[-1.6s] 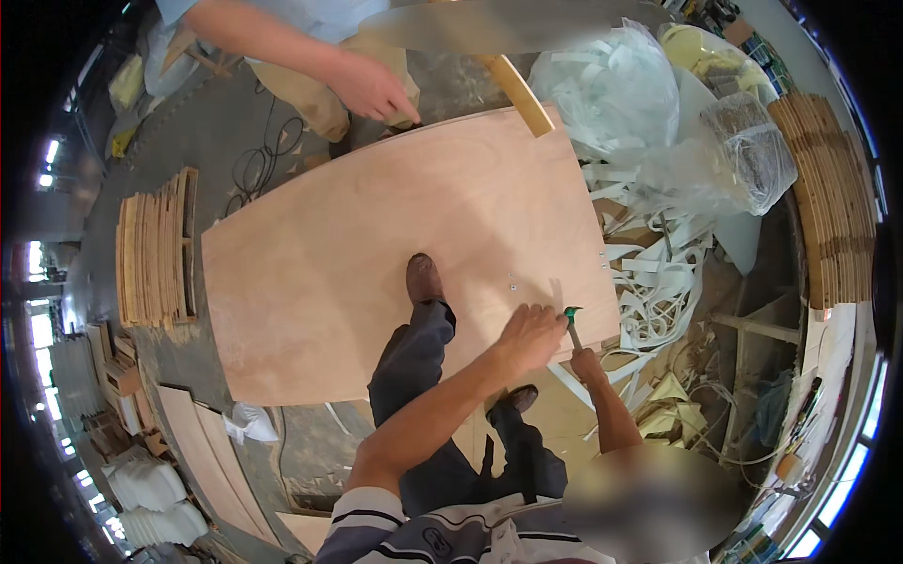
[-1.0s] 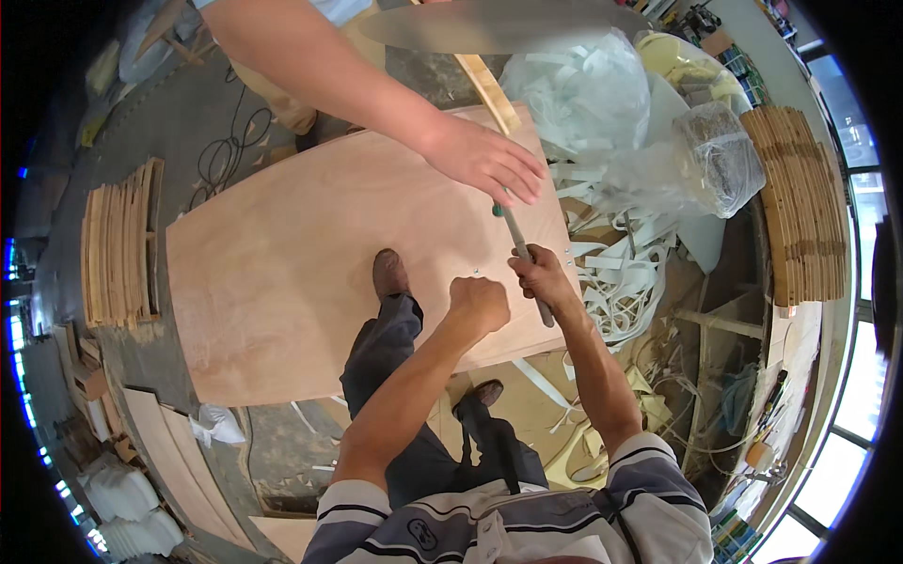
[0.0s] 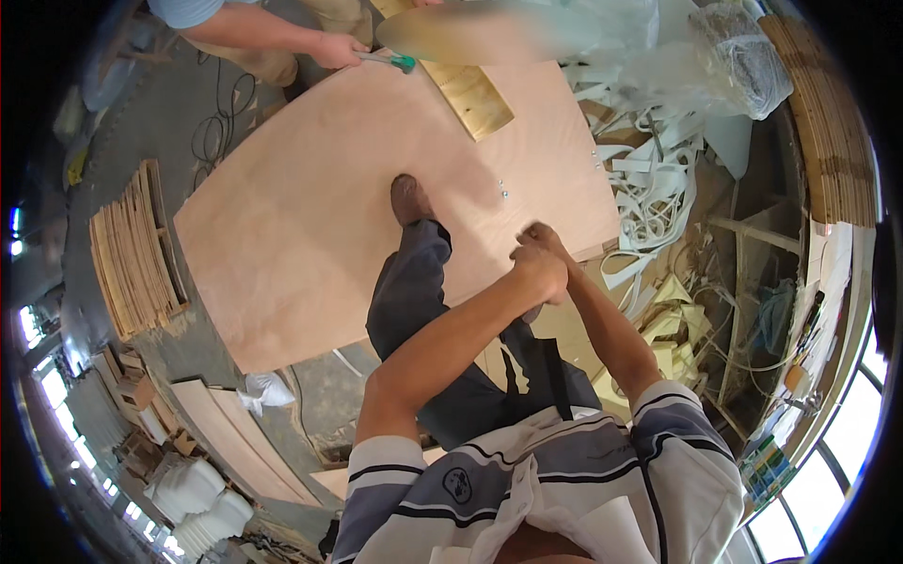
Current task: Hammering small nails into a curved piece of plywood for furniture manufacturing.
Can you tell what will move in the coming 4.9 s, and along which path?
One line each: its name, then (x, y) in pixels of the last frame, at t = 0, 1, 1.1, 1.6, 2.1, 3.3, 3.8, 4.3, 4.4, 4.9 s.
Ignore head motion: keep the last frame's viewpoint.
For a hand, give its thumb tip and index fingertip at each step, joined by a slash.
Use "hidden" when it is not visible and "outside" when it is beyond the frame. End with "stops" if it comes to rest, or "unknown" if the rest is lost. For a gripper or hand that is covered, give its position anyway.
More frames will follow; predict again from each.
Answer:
left hand: (541, 297)/(539, 282) (558, 303)/(558, 293) (556, 303)/(557, 292) (558, 289)/(558, 278) (555, 281)/(557, 274) (558, 297)/(550, 287) (567, 325)/(550, 305) (548, 265)/(526, 256) (546, 226)/(521, 221) (507, 266)/(492, 247)
right hand: (513, 242)/(519, 238) (582, 324)/(587, 324) (582, 327)/(587, 327) (578, 330)/(583, 328) (572, 323)/(579, 319) (545, 265)/(543, 247) (566, 295)/(570, 294) (575, 323)/(578, 323) (578, 313)/(580, 312) (582, 316)/(583, 316)

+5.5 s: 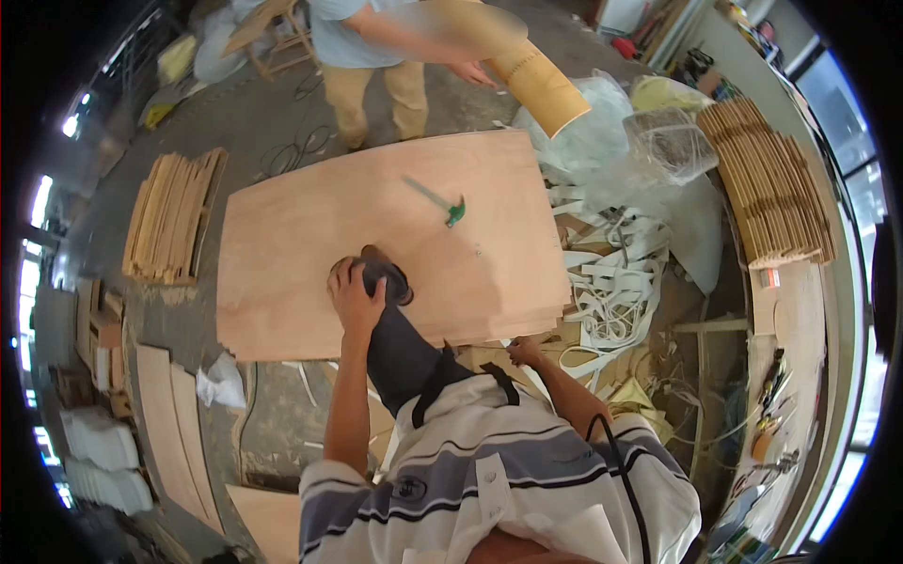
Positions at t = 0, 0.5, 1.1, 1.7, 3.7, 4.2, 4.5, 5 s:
green-headed claw hammer: (436, 199) (436, 199) (436, 199) (436, 199) (436, 199) (449, 208) (417, 231) (466, 236)
left hand: (383, 289)/(365, 276) (478, 268)/(471, 251) (493, 291)/(490, 280) (473, 275)/(468, 261) (473, 328)/(475, 321) (478, 282)/(500, 288) (485, 311)/(506, 320) (487, 343)/(490, 332)
right hand: (507, 349)/(509, 355) (544, 414)/(549, 418) (536, 401)/(539, 406) (526, 378)/(529, 383) (489, 304)/(493, 313) (443, 217)/(450, 209) (425, 250)/(422, 243) (462, 264)/(457, 253)

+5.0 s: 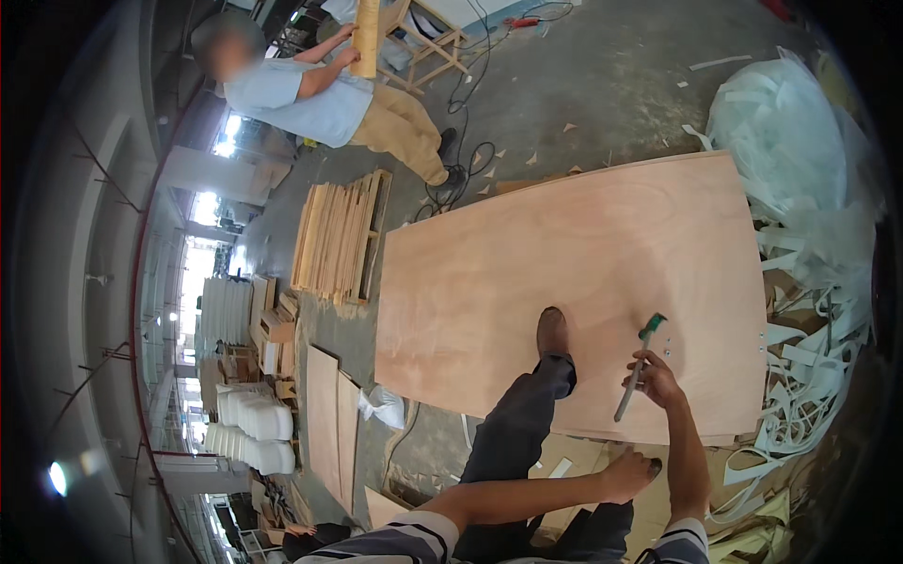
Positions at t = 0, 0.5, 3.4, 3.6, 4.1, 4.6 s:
green-headed claw hammer: (639, 364) (672, 369) (698, 535) (688, 549) outside (630, 547)
left hand: (634, 490)/(645, 474) (650, 503)/(654, 493) (613, 479)/(617, 459) (477, 472)/(473, 470) outside (474, 540)/(478, 533)
right hand: (637, 374)/(635, 355) (671, 382)/(676, 379) (691, 529)/(693, 535) (690, 536)/(694, 537) (694, 556)/outside (676, 563)/outside

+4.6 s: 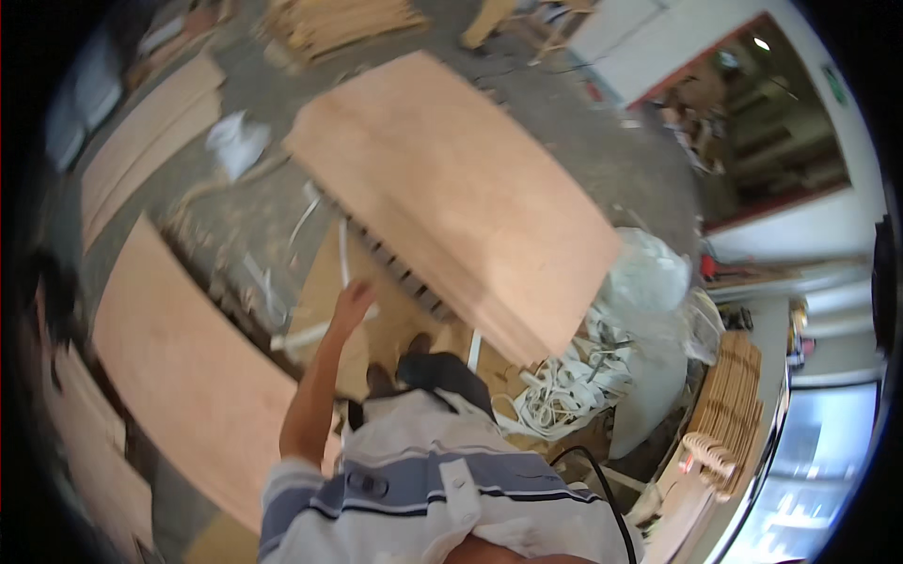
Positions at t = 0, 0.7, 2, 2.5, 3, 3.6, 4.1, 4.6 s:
green-headed claw hammer: (500, 367) (465, 295) (365, 142) (356, 134) (350, 140) (340, 128) stops
handful of small metal nails: hidden hidden hidden hidden hidden hidden (225, 152) (237, 90)
left hand: (373, 290)/(373, 288) (346, 315)/(344, 325) (189, 173)/(188, 178) (227, 148)/(225, 152) (245, 162)/(245, 158) (237, 174)/(235, 173) (222, 154)/(225, 154) (241, 84)/(241, 88)
right hand: (507, 413)/(508, 427) (455, 297)/(466, 313) (352, 151)/(360, 161) (356, 129)/(362, 130) (340, 139)/(347, 139) (333, 129)/(337, 131) (331, 130)/(338, 134) (329, 134)/(335, 139)

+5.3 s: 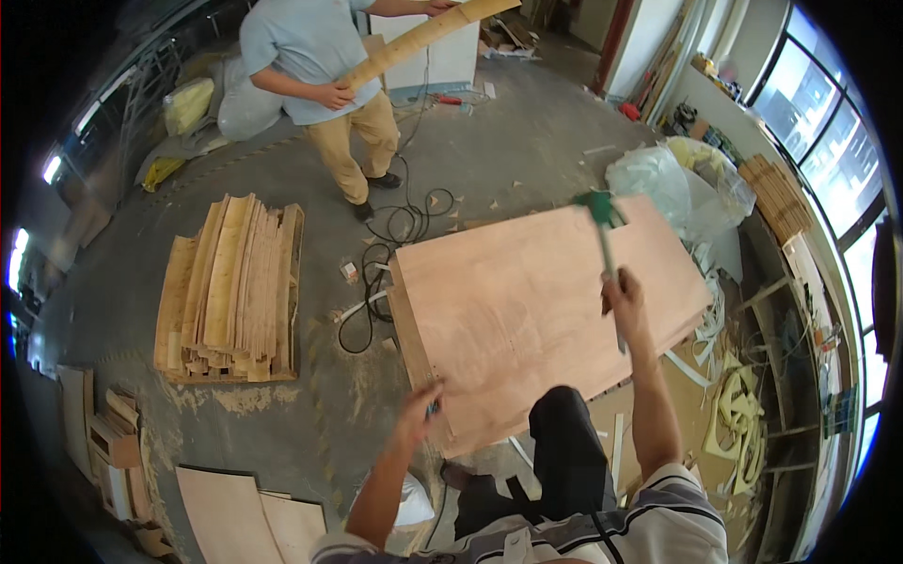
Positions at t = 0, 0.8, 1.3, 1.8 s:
green-headed claw hammer: (608, 261) (567, 160) (591, 195) (676, 284)
curved plywood piece: (420, 37) (420, 37) (532, 120) (568, 224)
handful of small metal nails: (432, 409) (428, 197) (439, 178) (486, 260)
left hand: (436, 384)/(444, 385) (427, 175)/(430, 182) (443, 160)/(443, 166) (494, 232)/(486, 246)
right hand: (602, 274)/(602, 293) (567, 143)/(562, 150) (600, 179)/(589, 180) (688, 261)/(678, 265)

